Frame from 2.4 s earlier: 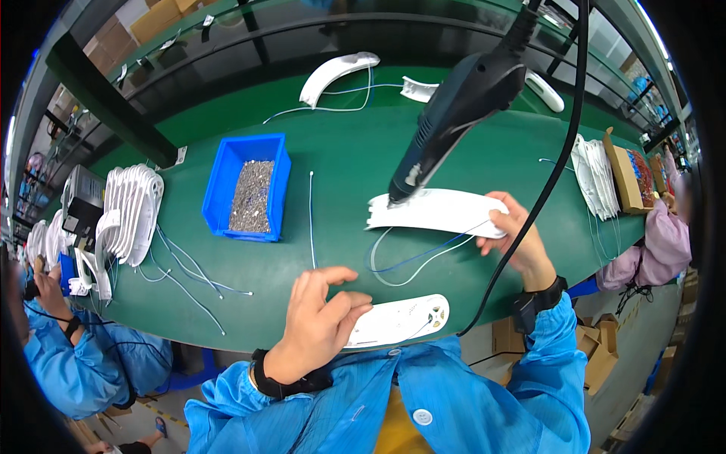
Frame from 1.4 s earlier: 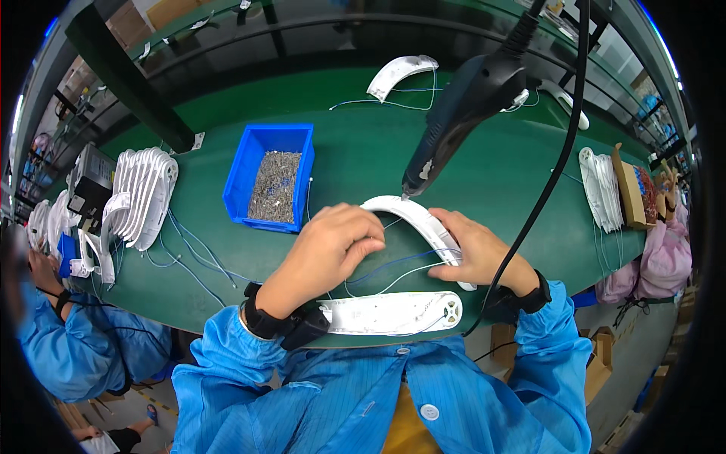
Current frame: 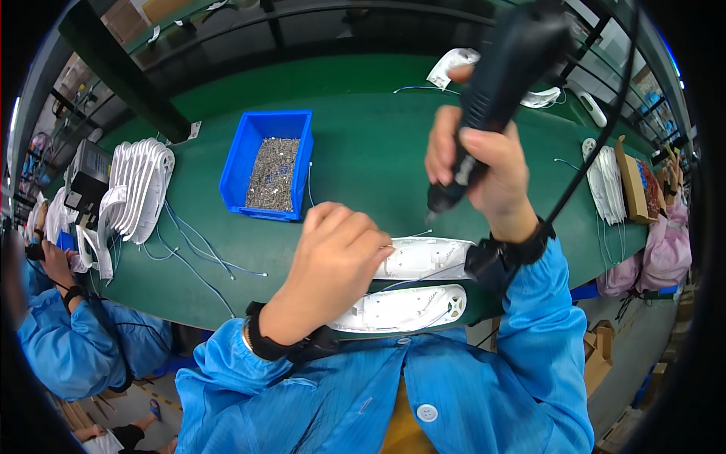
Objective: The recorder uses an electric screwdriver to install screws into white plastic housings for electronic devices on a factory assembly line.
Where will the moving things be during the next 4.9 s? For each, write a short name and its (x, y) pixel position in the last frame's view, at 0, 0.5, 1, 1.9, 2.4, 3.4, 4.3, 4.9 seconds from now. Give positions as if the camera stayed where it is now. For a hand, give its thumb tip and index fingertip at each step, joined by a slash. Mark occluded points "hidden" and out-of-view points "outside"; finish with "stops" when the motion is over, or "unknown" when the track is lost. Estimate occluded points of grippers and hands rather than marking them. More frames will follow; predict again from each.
black electric screwdriver: (499, 96) (569, 213) (573, 233) (567, 205) (561, 202) (556, 241) (556, 252) (557, 275)
left hand: (381, 252)/(381, 248) (420, 271)/(418, 268) (431, 277)/(432, 270) (402, 268)/(403, 265) (406, 269)/(400, 267) (423, 280)/(421, 263) (271, 186)/(266, 181) (270, 173)/(270, 168)
right hand: (476, 129)/(440, 76) (623, 262)/(543, 165) (622, 287)/(574, 193) (598, 225)/(537, 161) (583, 224)/(518, 169) (607, 289)/(544, 181) (566, 307)/(520, 212) (532, 338)/(512, 239)

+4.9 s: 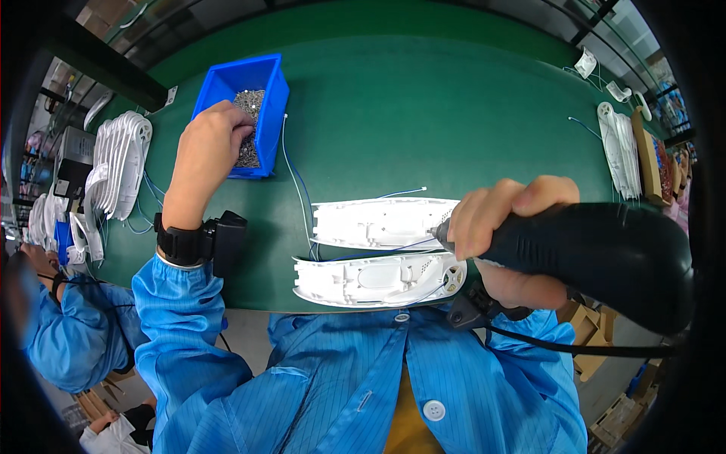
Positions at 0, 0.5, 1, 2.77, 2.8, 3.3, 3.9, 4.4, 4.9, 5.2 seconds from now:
black electric screwdriver: (573, 250) (606, 204) (604, 273) (594, 248) (594, 252) (584, 284) (573, 282) (576, 271) (570, 285) (570, 285)
white plastic housing with wires: (380, 280) (380, 280) (380, 280) (380, 280) (380, 280) (380, 280) (429, 287) (431, 287) (332, 290) (325, 291)
left hand: (243, 129)/(242, 123) (238, 117)/(235, 112) (418, 276)/(425, 269) (397, 226)/(396, 218) (408, 241)/(409, 234) (421, 272)/(429, 267) (420, 275)/(421, 269) (418, 278)/(419, 266) (427, 283)/(424, 273) (416, 280)/(417, 271)
right hand: (543, 336)/(523, 197) (659, 289)/(618, 131) (659, 342)/(642, 210) (635, 324)/(607, 183) (644, 328)/(616, 177) (639, 366)/(613, 201) (623, 368)/(603, 212) (634, 344)/(614, 204) (627, 378)/(599, 220) (601, 380)/(579, 223)

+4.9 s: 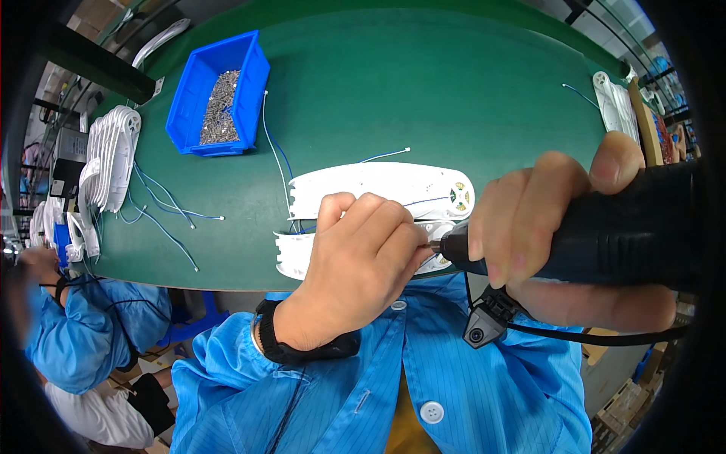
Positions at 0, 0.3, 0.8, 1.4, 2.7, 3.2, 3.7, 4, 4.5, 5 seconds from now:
black electric screwdriver: (584, 233) (584, 234) (574, 215) (579, 187) (560, 290) (563, 272) (576, 275) (584, 276) (583, 258) (583, 261)
white plastic housing with wires: (301, 254) (295, 256) (396, 246) (396, 246) (327, 261) (327, 261) (327, 261) (293, 269) (373, 251) (376, 248)
left hand: (420, 254)/(415, 242) (408, 251)/(406, 239) (391, 242)/(388, 229) (396, 247)/(388, 233) (231, 107)/(230, 103) (228, 98)/(228, 92) (397, 275)/(407, 264) (414, 287)/(424, 257) (365, 277)/(371, 257) (373, 276)/(377, 260)
right hand: (657, 354)/(608, 140) (625, 359)/(584, 152) (614, 303)/(552, 145) (643, 281)/(545, 102) (519, 412)/(504, 261) (529, 392)/(509, 237) (627, 395)/(627, 217) (628, 386)/(612, 218) (609, 345)/(571, 214) (608, 344)/(574, 219)

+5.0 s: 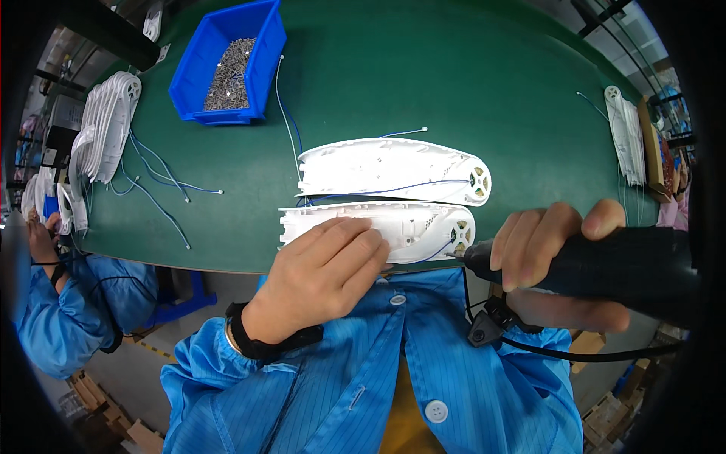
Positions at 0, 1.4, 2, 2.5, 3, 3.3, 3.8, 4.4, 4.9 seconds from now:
black electric screwdriver: (590, 263) (682, 199) (664, 171) (619, 129) outside stops
white plastic housing with blue and white wires: (394, 170) (394, 170) (394, 170) (394, 170) (387, 155) outside outside stops
white plastic housing with wires: (388, 232) (122, 48) hidden hidden outside outside outside stops
white plastic housing with wires: (153, 20) (153, 20) (153, 20) (153, 20) (153, 20) (153, 20) (153, 20) outside hidden
left hand: (376, 263)/(383, 246) (118, 82)/(141, 49) (72, 112)/(74, 93) unknown
right hand: (618, 344)/(595, 216) (676, 243)/(632, 150) (653, 212)/(604, 127) (600, 130)/(567, 79) (445, 209)/(417, 146) (485, 56)/(487, 22) outside outside (517, 6)/outside

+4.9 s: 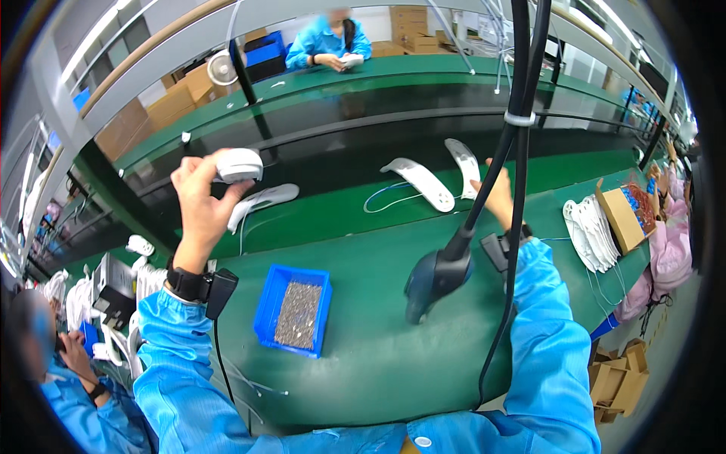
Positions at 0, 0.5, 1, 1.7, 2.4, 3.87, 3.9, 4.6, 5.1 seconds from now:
black electric screwdriver: (437, 280) (437, 280) (437, 280) (496, 211) (527, 318) (516, 315) (514, 319) (511, 330) (502, 338)
white plastic housing with wires: (238, 166) (377, 426) (368, 406) (364, 408) (368, 402) (376, 397) (375, 398) (360, 401) (360, 401)
white plastic housing with wires: (464, 166) (464, 192) stops
left hand: (242, 185)/(231, 157) (391, 422)/(395, 354) (313, 312)/(304, 305) (329, 377)/(323, 371) (406, 391)/(398, 390) (389, 389)/(386, 366) (392, 390)/(388, 366) (314, 338)/(305, 320) (298, 313)/(294, 313)
right hand: (475, 182)/(490, 160) (419, 424)/(405, 393) (421, 392)/(420, 366) (430, 296)/(421, 247) (519, 401)/(432, 340) (516, 379)/(427, 325) (515, 385)/(424, 332) (518, 397)/(437, 347) (498, 402)/(421, 355)

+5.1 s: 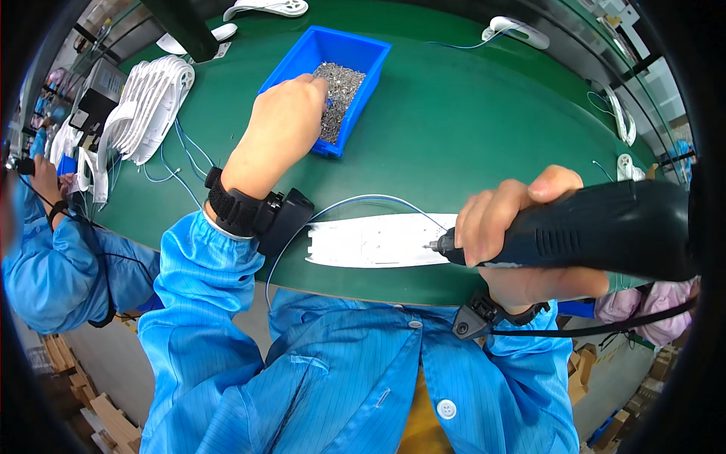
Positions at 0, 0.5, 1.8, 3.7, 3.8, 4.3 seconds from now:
black electric screwdriver: (573, 230) (569, 262) (595, 270) (559, 67) stops
white plastic housing with wires: (383, 241) (383, 241) (389, 239) (464, 71) (502, 22) hidden
left hand: (321, 104)/(314, 103) (380, 203)/(383, 193) (438, 276)/(450, 251) (335, 126)/(332, 109) (338, 130)/(333, 120) (340, 117)/(345, 114)
right hand: (605, 305)/(539, 172) (561, 353)/(526, 212) (629, 344)/(607, 216) (512, 106)/(501, 63) (532, 55)/(536, 25) outside

